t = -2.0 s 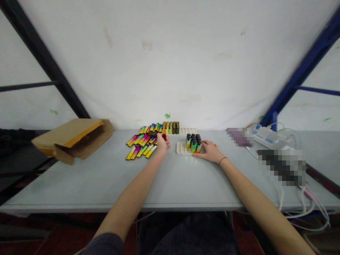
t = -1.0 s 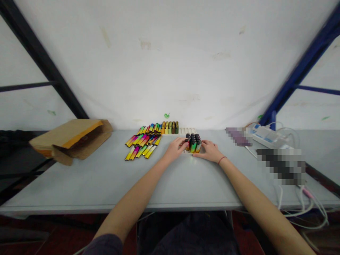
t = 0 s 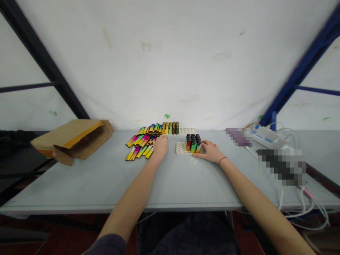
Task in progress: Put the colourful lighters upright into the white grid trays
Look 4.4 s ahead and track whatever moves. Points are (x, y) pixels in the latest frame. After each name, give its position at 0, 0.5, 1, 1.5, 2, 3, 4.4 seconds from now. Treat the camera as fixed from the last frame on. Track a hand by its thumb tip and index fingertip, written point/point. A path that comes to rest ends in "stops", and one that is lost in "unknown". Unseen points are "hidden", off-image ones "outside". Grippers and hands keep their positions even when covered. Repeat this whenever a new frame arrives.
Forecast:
pale green and gold lighter: (163, 141) (166, 141) (170, 141) (169, 140) (169, 140) (187, 146) (188, 147)

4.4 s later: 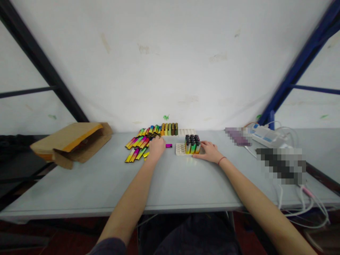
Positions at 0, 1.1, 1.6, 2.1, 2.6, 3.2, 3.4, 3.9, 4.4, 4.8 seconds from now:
magenta and gold lighter: (168, 146) (173, 141) (171, 143) (168, 141) (167, 141) (180, 140) (182, 141) stops
silver and gold lighter: (151, 156) (151, 156) (151, 156) (151, 156) (151, 156) (151, 156) (151, 156) (154, 149) (157, 144) (160, 140)
left hand: (164, 141)/(163, 142) (172, 132)/(176, 137) (170, 134)/(172, 141) (167, 134)/(169, 140) (166, 132)/(169, 139) (181, 139)/(183, 137) (182, 141)/(184, 137) (168, 147)/(169, 141) (159, 148)/(159, 144) (163, 140)/(161, 140)

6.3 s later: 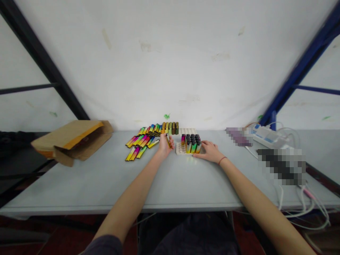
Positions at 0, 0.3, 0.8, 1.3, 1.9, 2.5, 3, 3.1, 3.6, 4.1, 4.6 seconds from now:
silver and gold lighter: (169, 141) (168, 140) (165, 140) (162, 140) (177, 137) (182, 141) stops
silver and gold lighter: (154, 144) (154, 144) (154, 144) (154, 144) (154, 144) (154, 144) (157, 142) (158, 141) (169, 141) stops
left hand: (166, 133)/(170, 137) (167, 129)/(170, 135) (163, 133)/(166, 137) (161, 132)/(163, 137) (181, 139)/(181, 135) (184, 143)/(183, 138) (163, 138)/(161, 139) (162, 141)/(161, 142) (168, 129)/(171, 136) (167, 134)/(170, 142) (167, 135)/(170, 142)

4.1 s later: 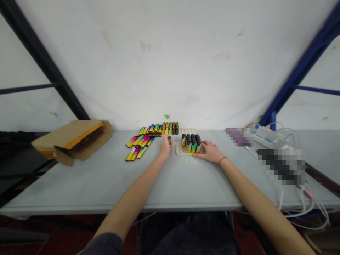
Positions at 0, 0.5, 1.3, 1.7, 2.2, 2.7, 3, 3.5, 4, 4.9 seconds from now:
silver and gold lighter: (169, 140) (169, 140) (182, 139) (184, 143) stops
red and gold lighter: hidden hidden hidden hidden hidden hidden hidden (161, 139) (165, 134) (169, 139)
left hand: (167, 135)/(170, 142) (167, 135)/(170, 142) (182, 138)/(183, 137) (184, 143)/(185, 139) (162, 136)/(161, 131) (151, 141)/(146, 138) (157, 142)/(152, 137) (161, 140)/(160, 138) (169, 134)/(165, 133) (168, 130)/(173, 138)

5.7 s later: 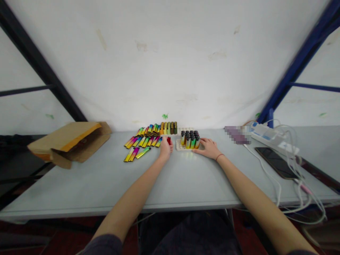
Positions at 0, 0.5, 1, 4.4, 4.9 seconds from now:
red and gold lighter: (169, 142) (169, 142) (173, 141) (184, 142) hidden

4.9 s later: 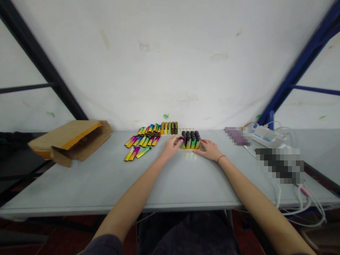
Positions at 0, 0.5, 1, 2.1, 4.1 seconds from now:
magenta and gold lighter: (156, 141) (156, 141) hidden (167, 143) (171, 141)
left hand: (182, 141)/(183, 138) (183, 142)/(185, 140) (168, 136)/(170, 134) (167, 145)/(168, 143) (169, 134)/(172, 137)

